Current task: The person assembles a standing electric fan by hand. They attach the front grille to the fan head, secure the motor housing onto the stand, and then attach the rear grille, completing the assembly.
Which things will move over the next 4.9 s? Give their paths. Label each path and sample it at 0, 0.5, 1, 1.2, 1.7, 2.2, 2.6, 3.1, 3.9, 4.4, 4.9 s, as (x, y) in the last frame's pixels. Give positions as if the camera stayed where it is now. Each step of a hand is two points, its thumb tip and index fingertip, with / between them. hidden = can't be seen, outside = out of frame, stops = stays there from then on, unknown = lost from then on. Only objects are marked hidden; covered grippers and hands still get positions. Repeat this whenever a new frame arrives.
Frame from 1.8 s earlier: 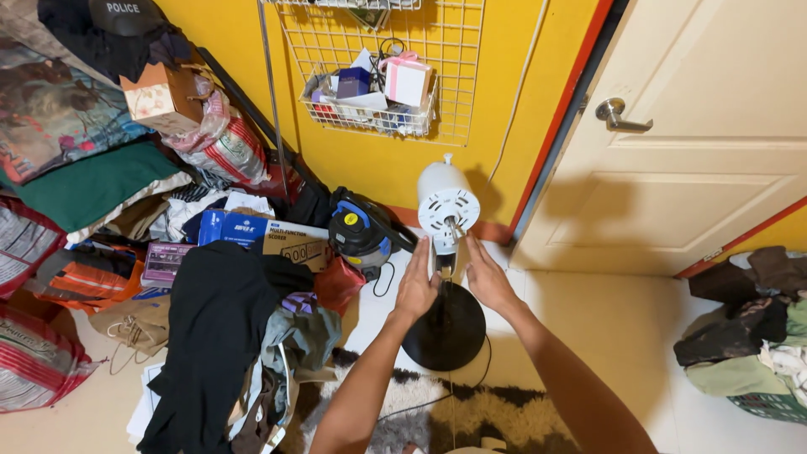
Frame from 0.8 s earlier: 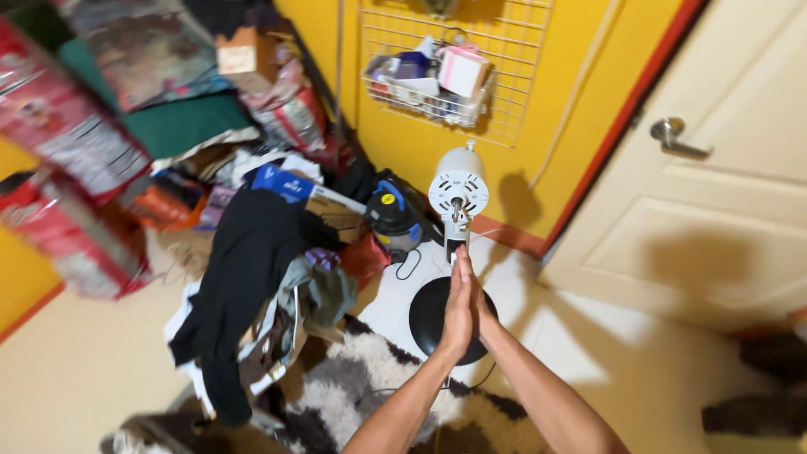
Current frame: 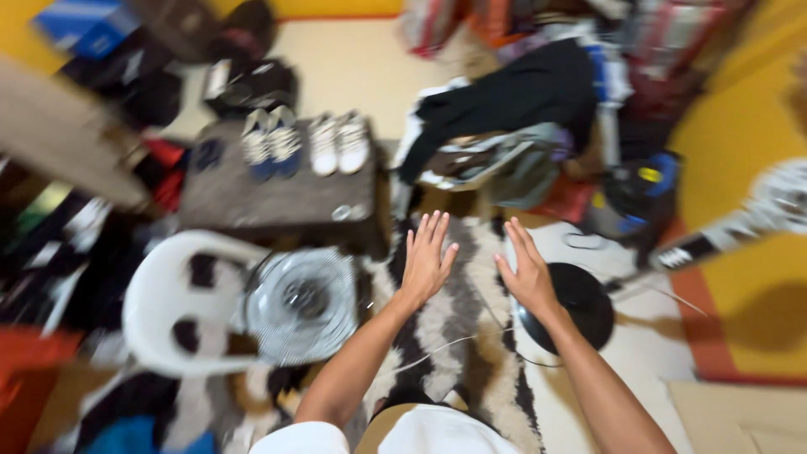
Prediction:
black wire fan grille: (303, 303) (303, 303) (303, 290) (297, 284) (303, 283) (313, 271) (321, 275) (331, 277) (367, 229) (414, 234) (453, 266)
left hand: (455, 246)/(445, 214) (271, 314)/(263, 296) (238, 304)/(234, 289) (242, 282)/(238, 267) (243, 252)/(240, 243) (231, 276)/(222, 265) (251, 291)/(236, 278) (253, 290)/(242, 285) (229, 233)/(237, 249) (284, 214)/(288, 237) (332, 205)/(341, 229)
right hand: (498, 256)/(509, 223) (341, 298)/(336, 283) (305, 295)/(300, 276) (306, 269)/(302, 251) (303, 235)/(297, 224) (295, 260)/(291, 252) (292, 278)/(292, 269) (303, 280)/(298, 268) (279, 231)/(296, 193) (350, 273)/(350, 242) (562, 256)/(538, 266)

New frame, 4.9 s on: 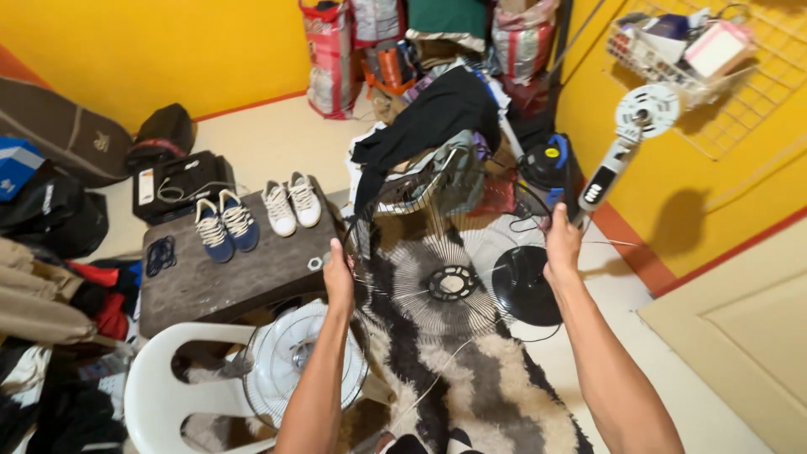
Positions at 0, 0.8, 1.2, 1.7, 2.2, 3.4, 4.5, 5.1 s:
black wire fan grille: (451, 275) (479, 241) (494, 243) (529, 237) (598, 180) (639, 110) (679, 87) (684, 82)
left hand: (333, 242)/(348, 264) (382, 242)/(380, 212) (397, 215)/(409, 213) (437, 190)/(447, 188) (517, 114)/(527, 112) (601, 20)/(605, 34) (614, 15)/(621, 19) (615, 16)/(621, 24)
right hand: (561, 206)/(543, 225) (585, 274)/(587, 258) (603, 286)/(592, 279) (635, 303)/(633, 292) (727, 243)/(705, 236) (741, 178)/(731, 179) (791, 153)/(772, 152) (801, 140)/(786, 141)

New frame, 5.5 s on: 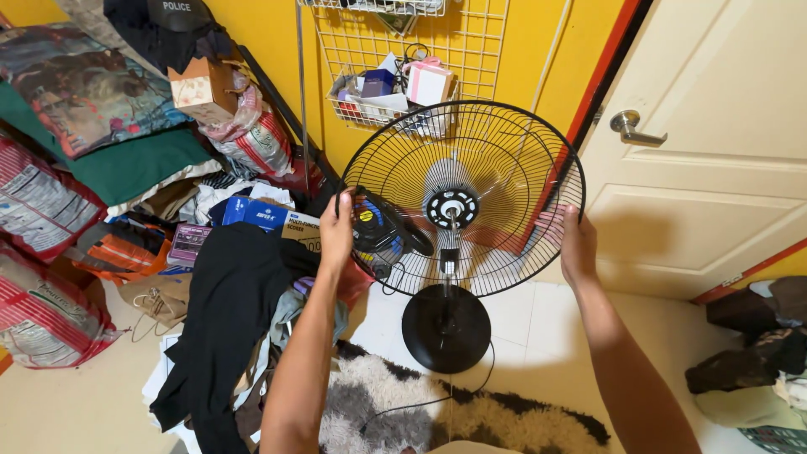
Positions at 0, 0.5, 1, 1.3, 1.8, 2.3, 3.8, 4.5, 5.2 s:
black wire fan grille: (453, 206) (456, 207) (455, 205) (455, 207) (453, 207) (459, 212) (458, 221) (456, 202) (460, 201)
left hand: (345, 195)/(356, 192) (352, 197)/(360, 193) (352, 196)/(362, 195) (351, 196)/(362, 194) (348, 199)/(359, 199) (359, 169)/(362, 171) (351, 210)/(362, 212) (356, 194)/(365, 195) (361, 177)/(366, 178)
right hand: (572, 207)/(555, 208) (570, 212)/(553, 212) (568, 212)/(552, 214) (567, 213)/(549, 217) (569, 204)/(554, 210) (557, 233)/(569, 214) (586, 200)/(576, 205) (574, 176)/(560, 178) (575, 197)/(564, 197)

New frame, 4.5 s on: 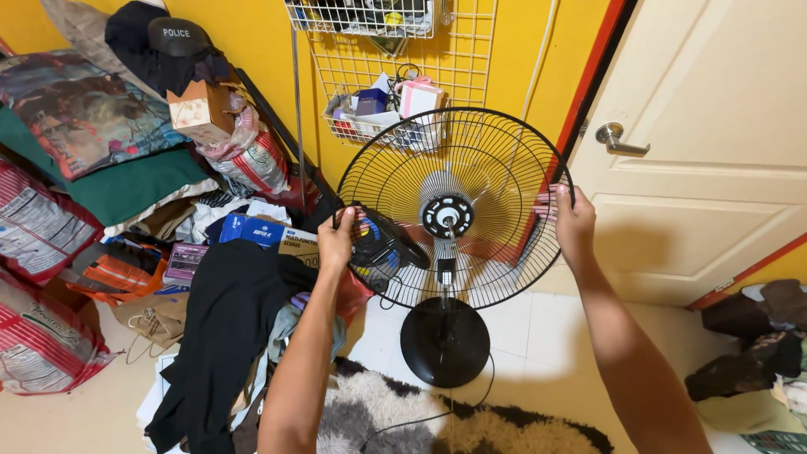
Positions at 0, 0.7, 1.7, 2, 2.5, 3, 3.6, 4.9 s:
left hand: (350, 208)/(359, 209) (354, 192)/(360, 193) (352, 214)/(359, 214) (351, 210)/(360, 210) (356, 204)/(360, 204) (348, 209)/(357, 207) (351, 189)/(357, 190) (340, 196)/(352, 199)
right hand: (562, 187)/(549, 189) (563, 207)/(554, 207) (563, 191)/(555, 195) (561, 191)/(553, 191) (569, 199)/(559, 201) (567, 199)/(555, 204) (569, 199)/(564, 195) (574, 209)/(561, 211)

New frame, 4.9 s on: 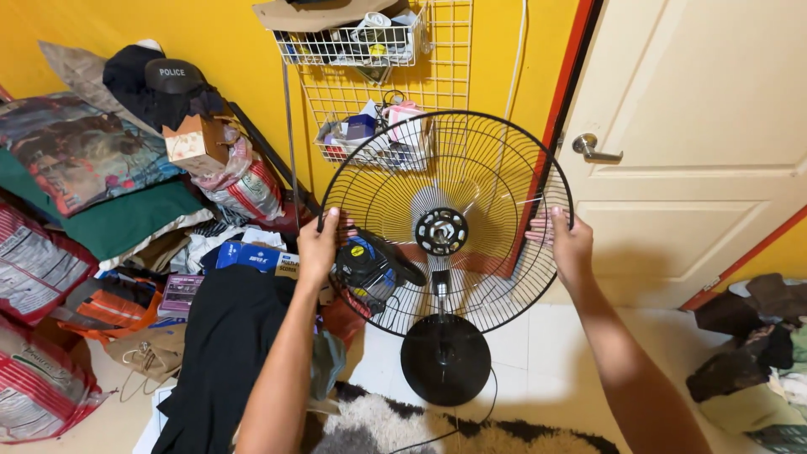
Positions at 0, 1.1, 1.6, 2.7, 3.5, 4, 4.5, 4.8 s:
black wire fan grille: (443, 230) (448, 223) (447, 215) stops
left hand: (334, 210)/(346, 214) (350, 197)/(359, 201) (352, 193)/(360, 196) stops

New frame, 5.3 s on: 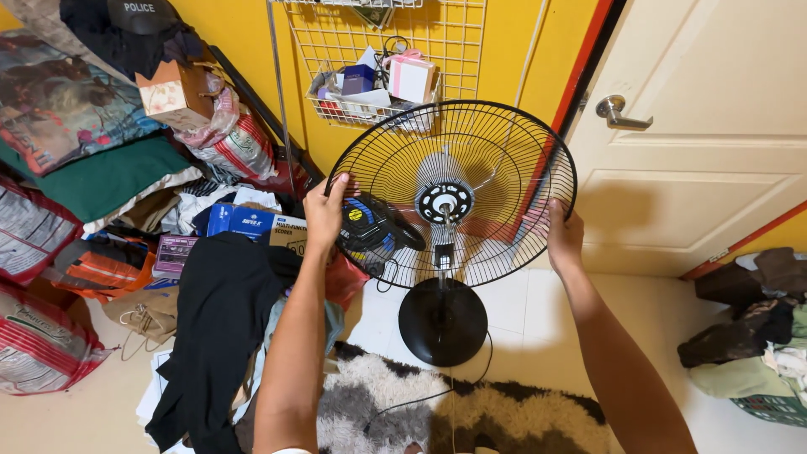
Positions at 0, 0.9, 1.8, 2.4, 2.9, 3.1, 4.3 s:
black wire fan grille: (445, 201) (446, 205) (446, 208) (446, 213) (448, 217) (449, 225) (452, 212)
left hand: (345, 175)/(352, 177) (344, 176)/(351, 178) (345, 165)/(346, 169) (354, 149)/(354, 156) (356, 147)/(357, 157) (369, 150)/(363, 152) (331, 205)/(347, 200)
right hand: (555, 201)/(547, 206) (558, 204)/(551, 207) (555, 218)/(545, 219) (559, 202)/(552, 201) (562, 187)/(555, 185) (567, 182)/(559, 177) (571, 216)/(558, 215)

